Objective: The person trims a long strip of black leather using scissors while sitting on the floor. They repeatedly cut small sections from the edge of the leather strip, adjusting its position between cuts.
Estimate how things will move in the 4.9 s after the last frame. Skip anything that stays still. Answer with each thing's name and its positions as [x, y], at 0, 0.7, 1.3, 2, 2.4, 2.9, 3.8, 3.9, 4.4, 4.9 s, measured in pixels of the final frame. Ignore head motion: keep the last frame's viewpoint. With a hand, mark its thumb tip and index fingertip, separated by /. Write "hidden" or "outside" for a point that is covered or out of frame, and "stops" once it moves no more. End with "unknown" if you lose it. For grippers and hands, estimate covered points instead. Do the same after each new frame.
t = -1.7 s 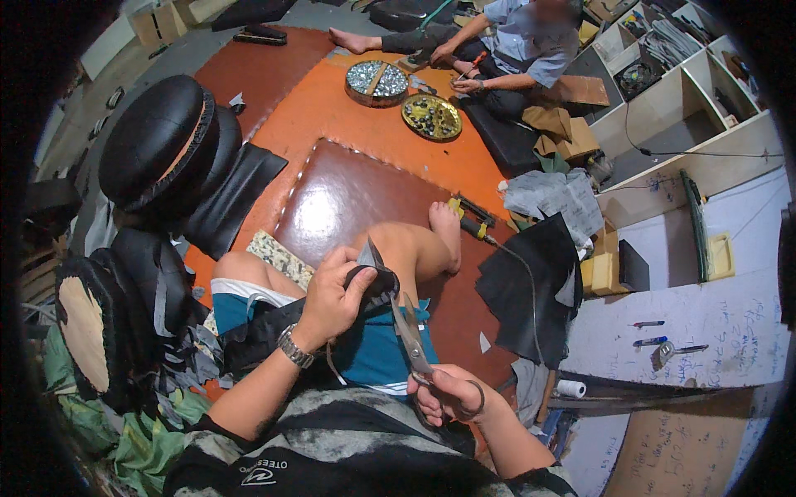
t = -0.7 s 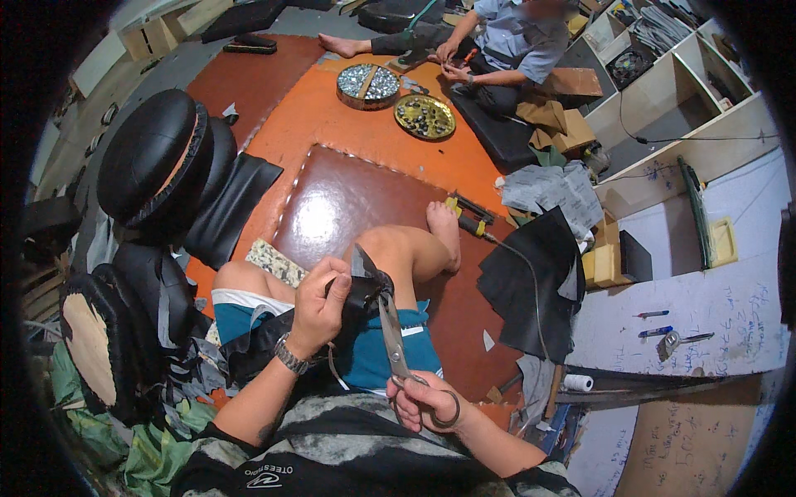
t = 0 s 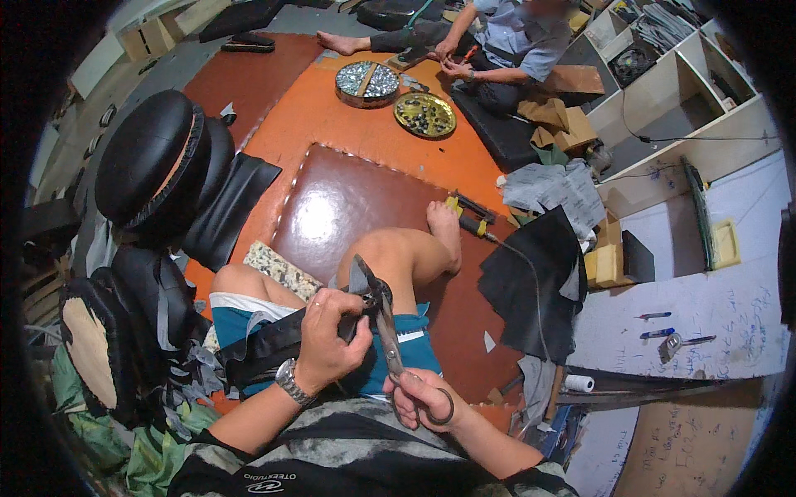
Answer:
large metal scissors: [396, 365] [388, 368] [372, 364] [386, 366] [398, 367] [416, 359] [414, 363] [406, 367] [376, 366] [371, 362]
left hand: [373, 323]/[360, 314] [364, 291]/[351, 295] [362, 291]/[353, 295] [360, 297]/[349, 300] [366, 314]/[349, 315] [371, 325]/[355, 326] [358, 323]/[339, 324] stops
right hand: [404, 374]/[387, 391] [395, 376]/[378, 394] [365, 369]/[353, 386] [388, 378]/[376, 396] [402, 374]/[394, 396] [424, 371]/[424, 396] [413, 381]/[418, 398] [410, 385]/[407, 402] [375, 374]/[365, 392] [371, 370]/[357, 391]

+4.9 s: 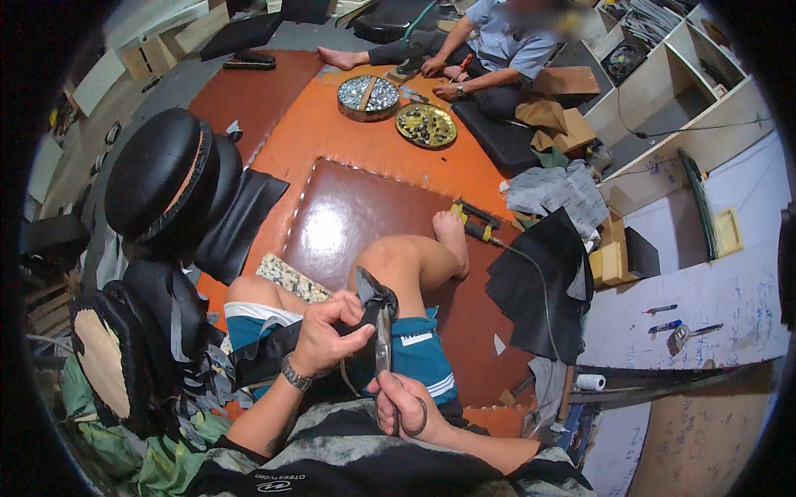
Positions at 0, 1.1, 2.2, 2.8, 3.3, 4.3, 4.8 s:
large metal scissors: [383, 364] [410, 367] [400, 374] [422, 380] [424, 374] [418, 391] [454, 320]
long black leather-covered strip: [291, 343] [296, 342] [298, 345] [300, 350] [302, 353] [294, 361] [291, 355]
left hand: [370, 330]/[349, 330] [383, 307]/[367, 302] [374, 325]/[363, 327] [374, 338]/[367, 337] [373, 350]/[384, 339] [361, 359]/[361, 356] [358, 327]/[364, 317]
right hand: [383, 372]/[371, 393] [419, 378]/[405, 398] [396, 386]/[393, 402] [432, 388]/[423, 411] [436, 379]/[432, 403] [422, 408]/[429, 421] [467, 346]/[475, 316]

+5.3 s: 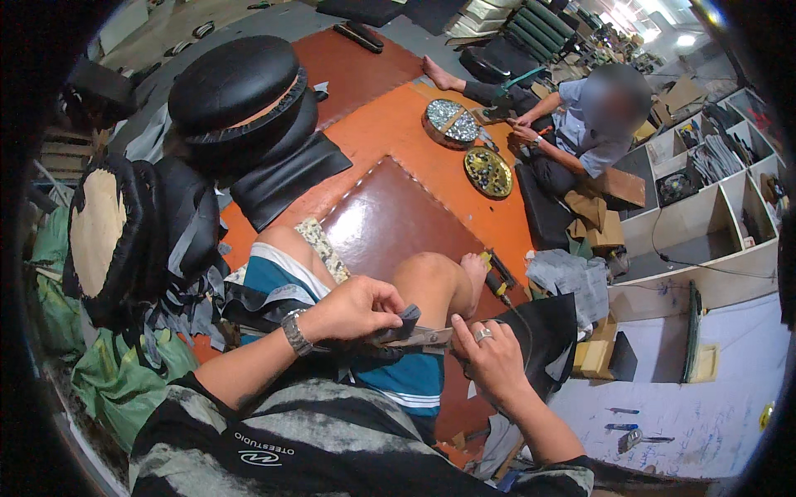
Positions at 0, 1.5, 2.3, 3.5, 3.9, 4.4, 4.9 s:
large metal scissors: [439, 338] [475, 323] [479, 321] [416, 321] [400, 317] [342, 288] [325, 279]
long black leather-covered strip: [305, 321] [347, 316] [347, 302] [353, 298] [349, 298] [339, 289] [338, 282]
left hand: [398, 321]/[399, 315] [449, 315]/[441, 307] [461, 319]/[454, 309] [465, 326]/[460, 326] [468, 321]/[462, 319] [462, 320]/[466, 304] [479, 342]/[479, 336]
right hand: [464, 347]/[454, 319] [505, 344]/[486, 313] [494, 342]/[480, 319] [460, 358]/[466, 354] [440, 342]/[443, 339] [384, 321]/[390, 316] [328, 318]/[331, 286]

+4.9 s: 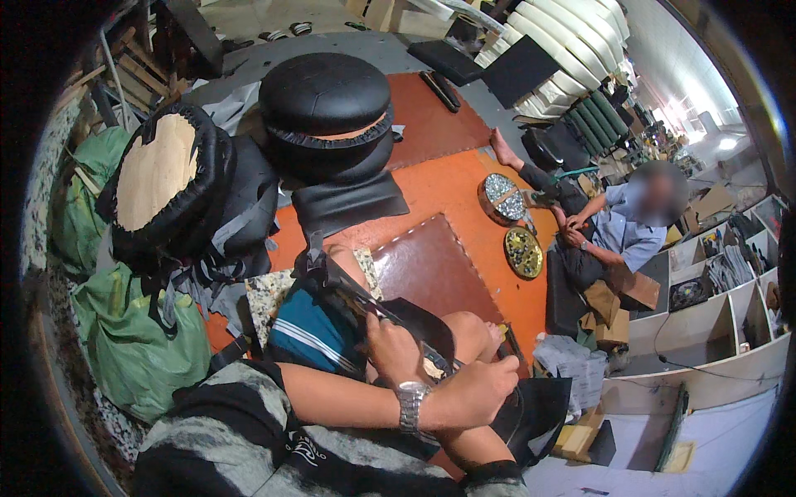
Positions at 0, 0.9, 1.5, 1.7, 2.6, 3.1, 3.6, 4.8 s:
large metal scissors: [369, 307] [544, 379] [533, 368] [469, 355] [461, 352] [454, 389] [405, 365] [414, 356]
long black leather-covered strip: [373, 313] [372, 338] [355, 260] [327, 218] [380, 301] [415, 350] [409, 335] [434, 341]
left hand: [498, 393]/[499, 388] [256, 303]/[257, 310] [316, 202]/[350, 213] [274, 137]/[329, 143] [387, 293]/[393, 286] [422, 355]/[446, 316] [419, 263]/[431, 277] [419, 326]/[433, 321]
right hand: [361, 342]/[372, 315] [520, 372]/[540, 346] [519, 382]/[522, 359] [458, 366]/[464, 347] [452, 359]/[456, 343] [439, 395]/[444, 374] [392, 382]/[382, 358] [402, 363]/[390, 354]

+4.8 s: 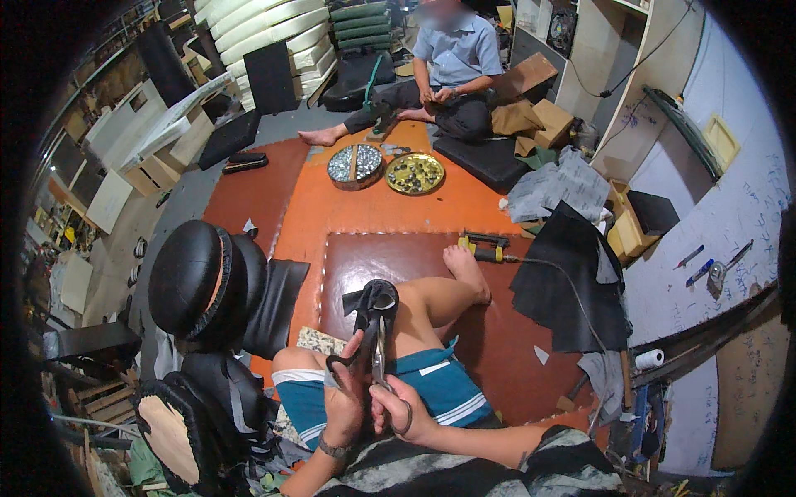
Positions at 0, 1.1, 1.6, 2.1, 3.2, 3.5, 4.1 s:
long black leather-covered strip: [364, 354] [361, 385] [369, 371] stops
left hand: [335, 362]/[357, 337] [364, 343]/[365, 336] [367, 305]/[366, 288] [375, 313]/[370, 293] [384, 308]/[373, 315] [378, 309]/[377, 309] [378, 312]/[381, 318]
right hand: [373, 387]/[365, 387] [369, 381]/[366, 377] [368, 379]/[370, 383] [373, 387]/[371, 384] [376, 380]/[378, 385] [381, 372]/[380, 389] [377, 371]/[374, 389]

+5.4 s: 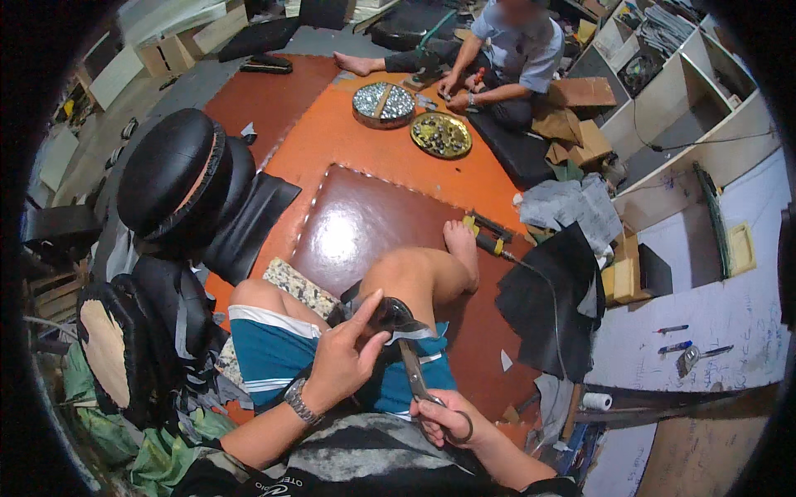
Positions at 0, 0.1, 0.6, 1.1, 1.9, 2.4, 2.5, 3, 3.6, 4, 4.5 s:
large metal scissors: [415, 379] [415, 378] [404, 372] [389, 364] [414, 392] [412, 407] [412, 404] [421, 413] [399, 369] [407, 373] [442, 386]
long black leather-covered strip: [348, 360] [345, 359] [340, 345] [334, 347] [330, 375] [323, 384] [322, 384] [319, 389] [322, 363] stops
left hand: [378, 336]/[382, 312] [382, 324]/[389, 303] [414, 317]/[407, 287] [391, 295]/[392, 292] [385, 356]/[396, 348] [385, 366]/[392, 358] [387, 361]/[392, 354] [382, 383]/[398, 371] [388, 327]/[388, 320] [386, 329]/[386, 322] [390, 325]/[392, 315]
right hand: [420, 403]/[413, 414] [415, 399]/[410, 410] [392, 383]/[381, 393] [383, 386]/[366, 392] [424, 417]/[410, 431] [417, 431]/[408, 442] [423, 427]/[410, 441] [433, 429]/[415, 444] [397, 383]/[378, 390] [409, 391]/[395, 403] [461, 409]/[433, 424]

